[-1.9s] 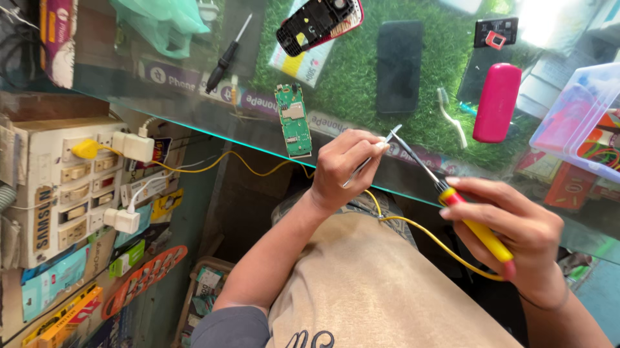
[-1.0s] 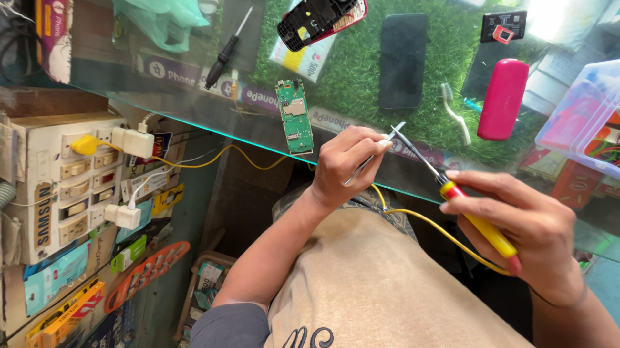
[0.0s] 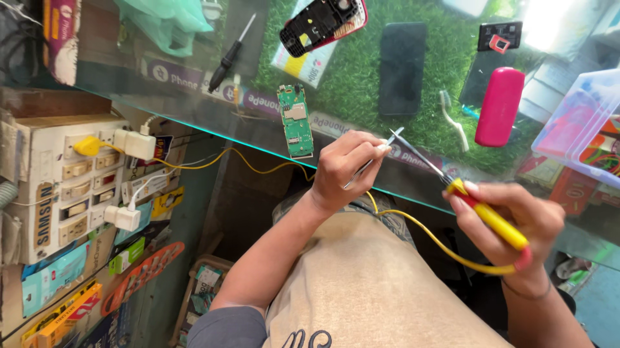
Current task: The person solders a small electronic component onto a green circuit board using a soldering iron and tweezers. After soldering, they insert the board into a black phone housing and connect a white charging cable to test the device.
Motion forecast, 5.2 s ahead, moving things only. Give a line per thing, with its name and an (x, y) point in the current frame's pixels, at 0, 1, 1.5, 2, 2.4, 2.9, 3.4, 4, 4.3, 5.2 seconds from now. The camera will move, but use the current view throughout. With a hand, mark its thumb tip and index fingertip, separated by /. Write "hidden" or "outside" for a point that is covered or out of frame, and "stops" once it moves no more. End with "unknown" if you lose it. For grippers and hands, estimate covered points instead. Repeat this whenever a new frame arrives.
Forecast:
yellow and red soldering iron: (457, 188) (470, 183) (453, 193) (441, 197) (451, 202) (459, 209) (446, 195) (438, 204) (435, 201) (458, 188)
right hand: (462, 202)/(470, 190) (487, 181)/(475, 193) (453, 210)/(463, 196) (448, 222)/(438, 207) (453, 224)/(450, 209) (471, 228)/(468, 216) (451, 209)/(450, 202) (444, 223)/(434, 210) (447, 234)/(431, 215) (460, 202)/(467, 192)

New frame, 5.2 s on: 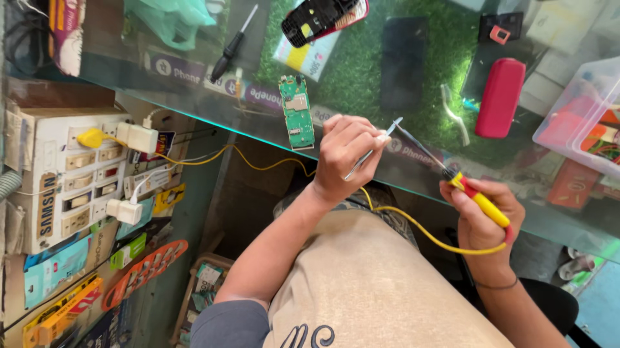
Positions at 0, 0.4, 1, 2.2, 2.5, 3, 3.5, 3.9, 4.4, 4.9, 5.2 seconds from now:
yellow and red soldering iron: (458, 181) (459, 184) (463, 185) (440, 198) (438, 211) (428, 199) (420, 201) (424, 194) (421, 201) (438, 190) (441, 183)
right hand: (461, 194)/(468, 184) (462, 196)/(471, 189) (464, 198)/(476, 189) (438, 207)/(453, 203) (432, 214)/(450, 208) (422, 205)/(431, 204) (415, 210)/(416, 207) (425, 209)/(422, 203) (418, 212)/(415, 207) (434, 201)/(446, 196) (448, 197)/(456, 191)

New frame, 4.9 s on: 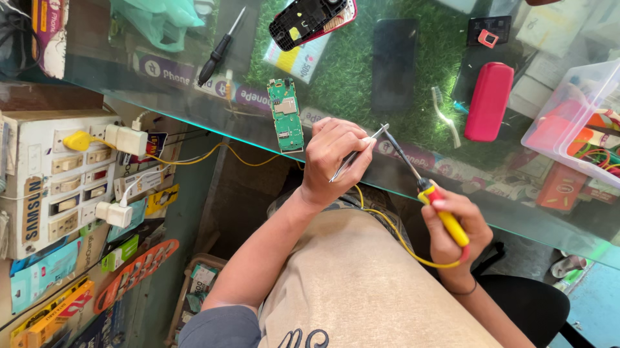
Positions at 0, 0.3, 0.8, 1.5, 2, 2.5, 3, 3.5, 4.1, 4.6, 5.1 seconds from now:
yellow and red soldering iron: (429, 192) (432, 185) (431, 192) (428, 197) (416, 207) (414, 198) (412, 195) (430, 187) (433, 191) (441, 202) (454, 166)
metal tweezers: (358, 152) (361, 152) (358, 153) (357, 154) (356, 154) (357, 153) (357, 154) (358, 156) (360, 158) (364, 157) (244, 150)
left hand: (371, 143)/(363, 148) (372, 143)/(363, 149) (371, 144)/(362, 150) (369, 144)/(361, 150) (369, 145)/(360, 150) (371, 145)/(360, 152) (370, 146)/(361, 152) (371, 146)/(362, 153) (372, 147)/(371, 150) (376, 146)/(373, 150) (262, 135)/(247, 132)
right hand: (425, 203)/(436, 199) (440, 199)/(447, 193) (436, 198)/(444, 195) (428, 205)/(438, 202) (411, 220)/(414, 215) (414, 223)/(406, 217) (418, 223)/(408, 217) (428, 205)/(435, 205) (430, 202)/(439, 203) (436, 211)/(445, 211) (458, 182)/(466, 157)

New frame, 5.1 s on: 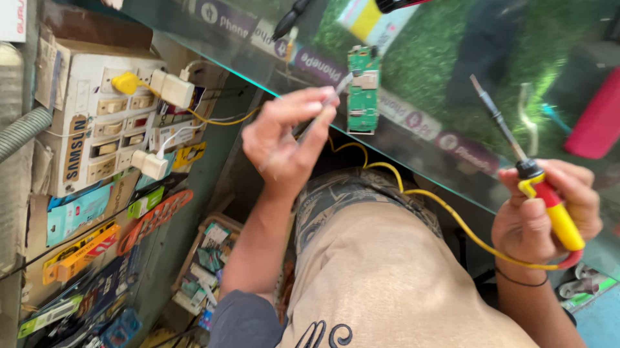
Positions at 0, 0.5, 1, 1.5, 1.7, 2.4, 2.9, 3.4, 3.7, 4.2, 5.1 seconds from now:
yellow and red soldering iron: (536, 181) (496, 158) (468, 167) (465, 168) (464, 169) (460, 171) (460, 172) (458, 171) (460, 172) (460, 170) (481, 197)
metal tweezers: (308, 124) (310, 58) (315, 78) (324, 81) stops
left hand: (331, 110)/(316, 105) (333, 55)/(325, 38) (338, 61)/(332, 43) (338, 64)/(338, 44) (340, 64)/(339, 44) (341, 66)/(338, 46) (343, 65)/(338, 46) (339, 67)/(339, 48) stops
right hand: (537, 200)/(552, 174) (481, 174)/(516, 157) (465, 179)/(481, 152) (460, 181)/(476, 155) (457, 182)/(475, 156) (456, 183)/(474, 157) (456, 185)/(475, 158) (455, 184)/(473, 157) (457, 184)/(475, 157) (459, 185)/(476, 156) (514, 197)/(490, 191)

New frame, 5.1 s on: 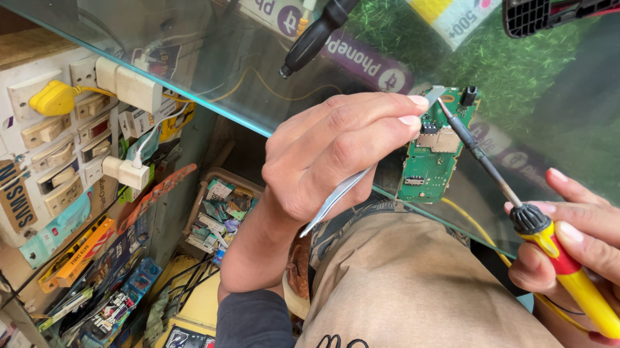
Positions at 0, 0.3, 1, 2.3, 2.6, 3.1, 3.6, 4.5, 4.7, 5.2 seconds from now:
right hand: (580, 238)/(552, 228) (534, 222)/(554, 202) (584, 240)/(559, 229) (538, 244)/(571, 233) (543, 234)/(567, 229) (519, 234)/(565, 229) (520, 238)/(571, 228) (525, 239)/(573, 232) (521, 242)/(570, 233) (514, 242)/(568, 234)

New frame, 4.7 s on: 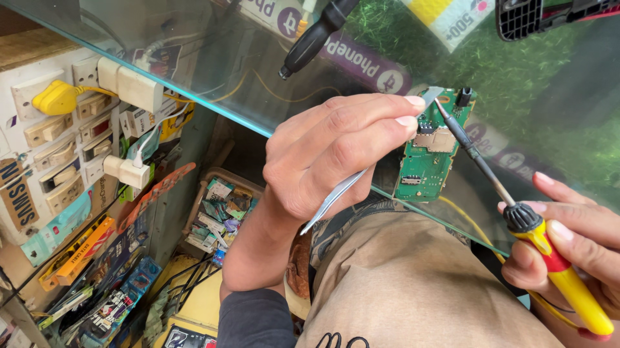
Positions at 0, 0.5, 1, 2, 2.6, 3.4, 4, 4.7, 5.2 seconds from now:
right hand: (517, 242)/(565, 233) (511, 242)/(563, 234) (511, 246)/(564, 234) (510, 245)/(563, 230) (531, 237)/(551, 236) (519, 237)/(563, 232) (519, 236)/(559, 226) (522, 233)/(555, 224) (529, 232)/(555, 225)

